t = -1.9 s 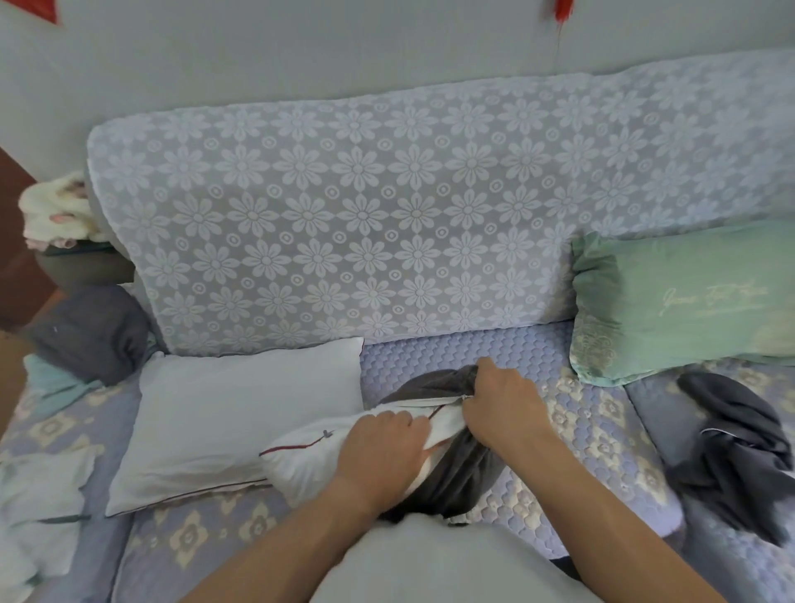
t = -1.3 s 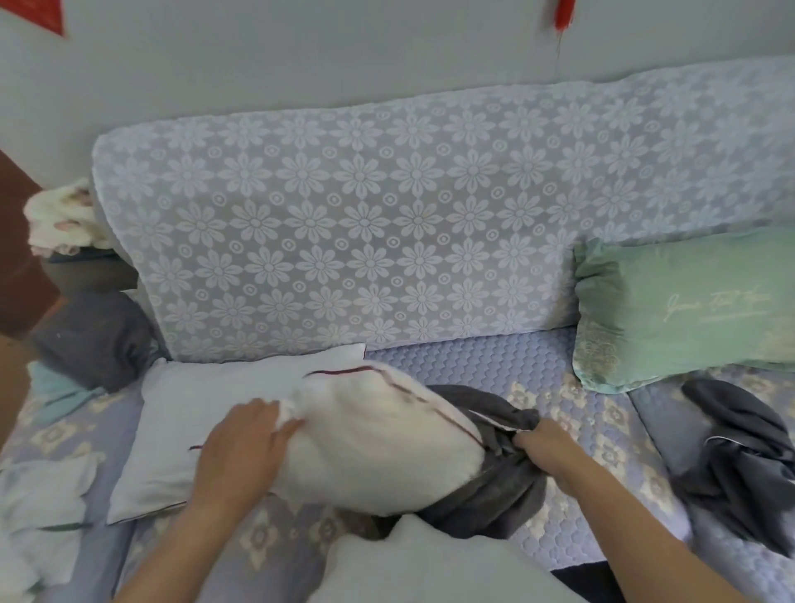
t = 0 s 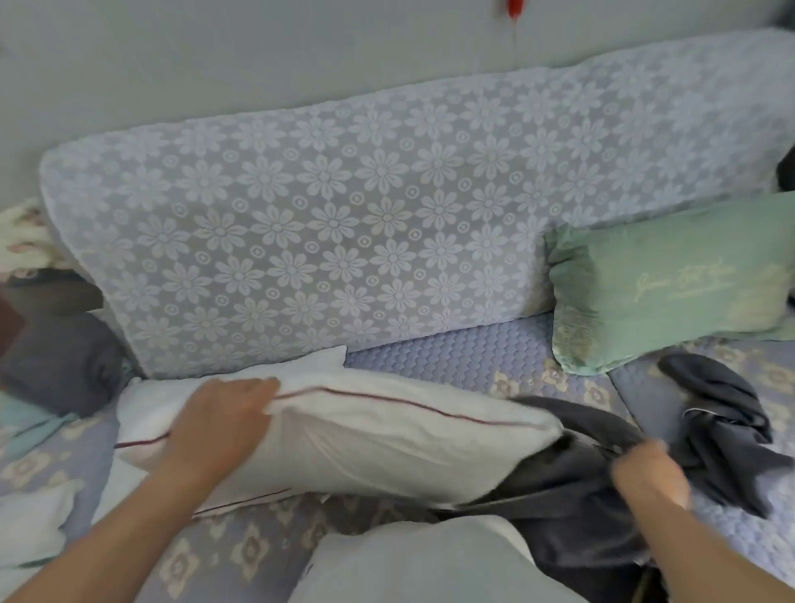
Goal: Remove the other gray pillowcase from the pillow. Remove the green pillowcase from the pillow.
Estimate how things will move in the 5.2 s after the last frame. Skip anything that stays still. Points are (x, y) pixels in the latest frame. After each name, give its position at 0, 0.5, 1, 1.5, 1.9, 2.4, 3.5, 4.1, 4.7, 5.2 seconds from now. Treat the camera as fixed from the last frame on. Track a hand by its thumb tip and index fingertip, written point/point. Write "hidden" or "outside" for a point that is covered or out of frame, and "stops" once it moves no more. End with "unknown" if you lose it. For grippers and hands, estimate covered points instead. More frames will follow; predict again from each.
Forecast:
white pillow with dark red piping: (348, 438) (275, 304) (208, 391) (227, 418) (230, 408) stops
gray pillowcase: (574, 491) (493, 457) (441, 438) (421, 466) (498, 445) outside (776, 447) stops
green pillowcase: (671, 283) (671, 283) (671, 283) (671, 283) (671, 283) (671, 283) (671, 283) (773, 206) (584, 353) (542, 337)
left hand: (258, 410)/(269, 395) (132, 339)/(145, 339) (83, 472)/(102, 459) (183, 454)/(179, 432) (338, 423)/(345, 410) (568, 407)/(570, 402) (533, 336)/(526, 339) (590, 314)/(578, 312) (514, 408)/(517, 390) (424, 374)/(435, 368)
right hand: (626, 463)/(650, 459) (503, 418)/(515, 408) (418, 404)/(432, 400) (386, 430)/(397, 425) (545, 405)/(547, 384) outside (650, 275)/(638, 259) (656, 270)/(651, 270) (642, 379)/(613, 314) (633, 343)/(627, 337)

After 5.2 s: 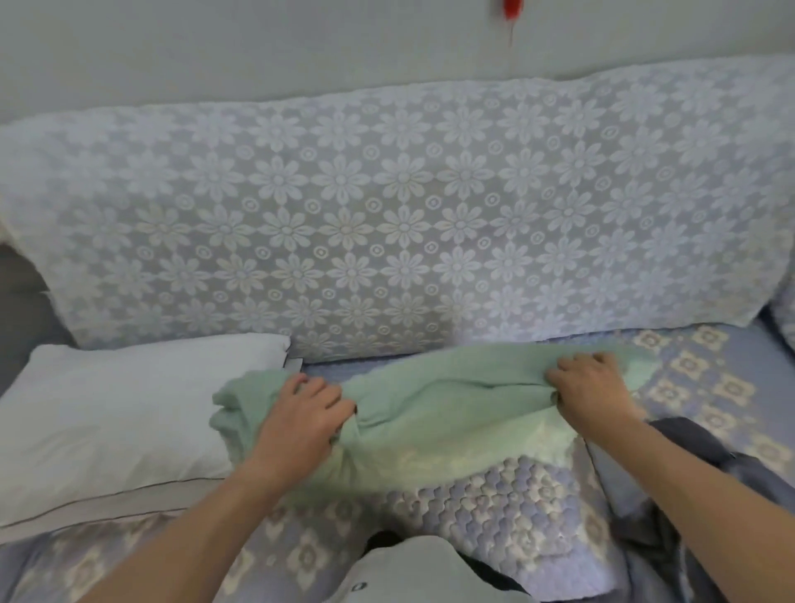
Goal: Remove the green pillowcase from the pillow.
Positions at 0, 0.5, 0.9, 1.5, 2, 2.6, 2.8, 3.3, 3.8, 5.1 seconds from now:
green pillowcase: (435, 416) (429, 478) (451, 464) (473, 467) (462, 431) (473, 424) (467, 417) (508, 520) (500, 465) (494, 532)
plain cream pillow: hidden hidden hidden hidden (429, 492) (446, 516) (439, 526) (442, 520) (416, 547) (394, 498)
left hand: (321, 426)/(337, 420) (342, 586)/(334, 576) (391, 502)/(389, 512) (427, 425)/(421, 434) (372, 457)/(356, 476) (417, 536)/(448, 494) (419, 504)/(438, 445) (411, 512)/(406, 506) (400, 498)/(385, 513) (370, 500)/(359, 499)
right hand: (580, 416)/(573, 409) (568, 574)/(567, 576) (529, 498)/(535, 481) (475, 497)/(457, 489) (517, 471)/(509, 441) (498, 452)/(494, 415) (470, 458)/(469, 433) (528, 451)/(520, 438) (414, 469)/(433, 441) (406, 420)/(440, 417)

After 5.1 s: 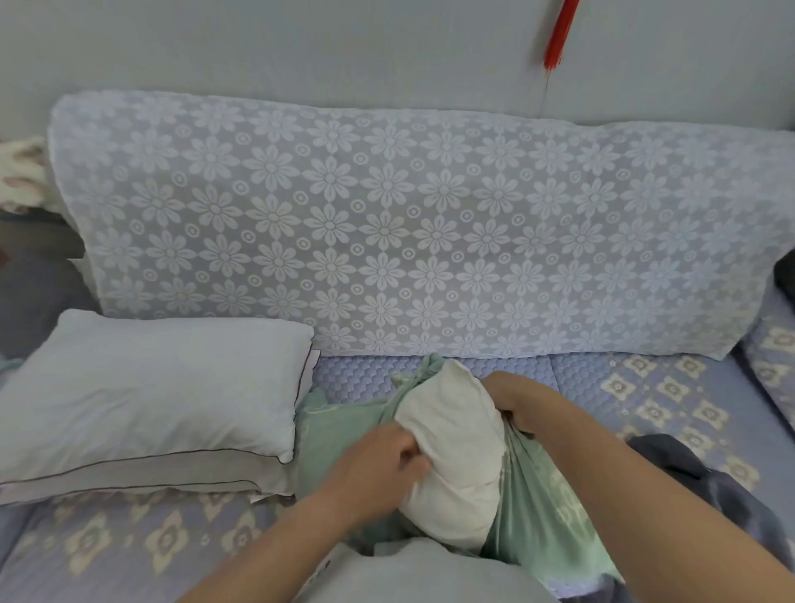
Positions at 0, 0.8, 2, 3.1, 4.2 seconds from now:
green pillowcase: (528, 497) (562, 481) (445, 474) (492, 458) (439, 433)
plain cream pillow: (453, 454) (439, 494) (344, 404) (403, 344) (423, 267)
left hand: (429, 457)/(415, 458) (438, 443)/(443, 436) (442, 459)/(412, 431) (392, 190)/(370, 230) (404, 384)/(384, 336)
right hand: (452, 396)/(476, 400) (481, 456)/(474, 429) (477, 425)/(465, 418) (580, 451)/(572, 443) (482, 247)/(465, 259)

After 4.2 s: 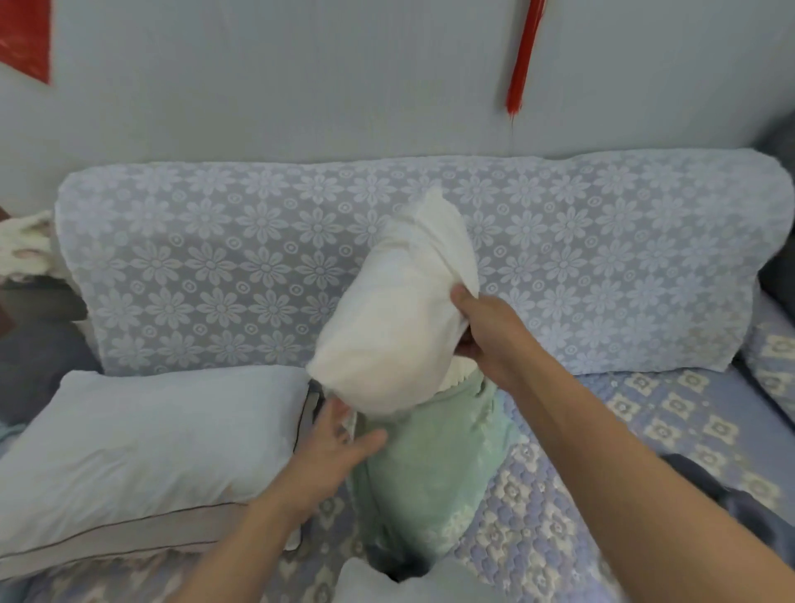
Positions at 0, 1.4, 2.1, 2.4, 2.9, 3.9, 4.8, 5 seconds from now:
green pillowcase: (429, 472) (369, 509) (361, 457) (351, 479) (369, 451) (222, 580) (396, 452) (444, 434)
plain cream pillow: (400, 311) (502, 419) (553, 529) (518, 490) (527, 445) (131, 290) (159, 377) (159, 377)
left hand: (390, 426)/(370, 378) (321, 445)/(324, 446) (396, 461)/(411, 460) (307, 427)/(315, 418) (389, 376)/(376, 386) (167, 582)/(174, 562) (366, 378)/(375, 363) (391, 327)/(389, 329)
right hand: (455, 287)/(441, 299) (607, 296)/(617, 294) (452, 542)/(449, 504) (510, 473)/(486, 467) (532, 400)/(531, 413) (93, 302)/(66, 278) (429, 406)/(407, 399) (482, 399)/(453, 374)

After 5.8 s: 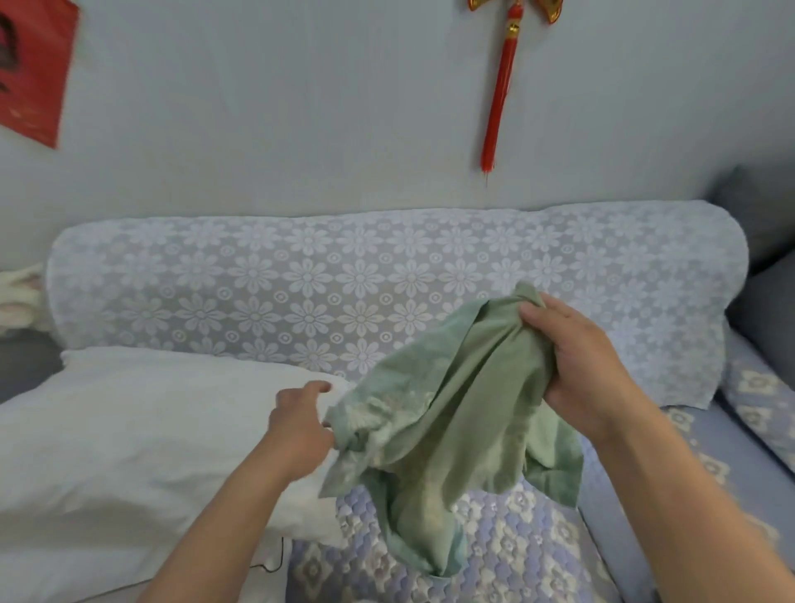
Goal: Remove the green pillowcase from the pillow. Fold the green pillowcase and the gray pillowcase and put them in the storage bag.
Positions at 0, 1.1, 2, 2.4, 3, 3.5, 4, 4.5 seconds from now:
green pillowcase: (453, 423) (432, 502) (531, 514) (678, 546) outside outside stops
left hand: (334, 432)/(335, 386) (474, 382)/(452, 402) (494, 376)/(520, 371) (611, 421)/(596, 432) outside outside/(599, 600) outside outside
right hand: (518, 307)/(494, 305) (474, 469)/(485, 462) (769, 532)/(774, 582) outside outside outside (469, 512)/(460, 499) (22, 564)/(19, 560)

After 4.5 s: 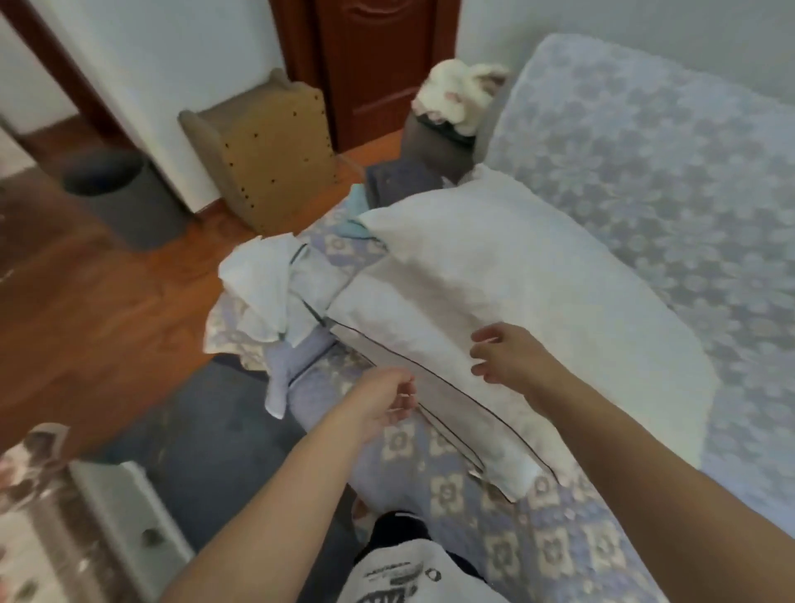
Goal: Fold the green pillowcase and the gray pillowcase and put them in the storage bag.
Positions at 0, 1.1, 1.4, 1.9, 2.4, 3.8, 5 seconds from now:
white mesh bag with green zipper: (258, 280) (294, 319) (507, 529) hidden hidden outside outside
white mesh bag with green zipper: (311, 292) (310, 353) (472, 515) outside outside hidden hidden
left hand: (410, 379)/(416, 380) (331, 330)/(335, 341) (510, 449)/(544, 462) outside outside outside unknown
right hand: (478, 349)/(471, 341) (390, 356)/(385, 333) (530, 497)/(541, 433) outside unknown

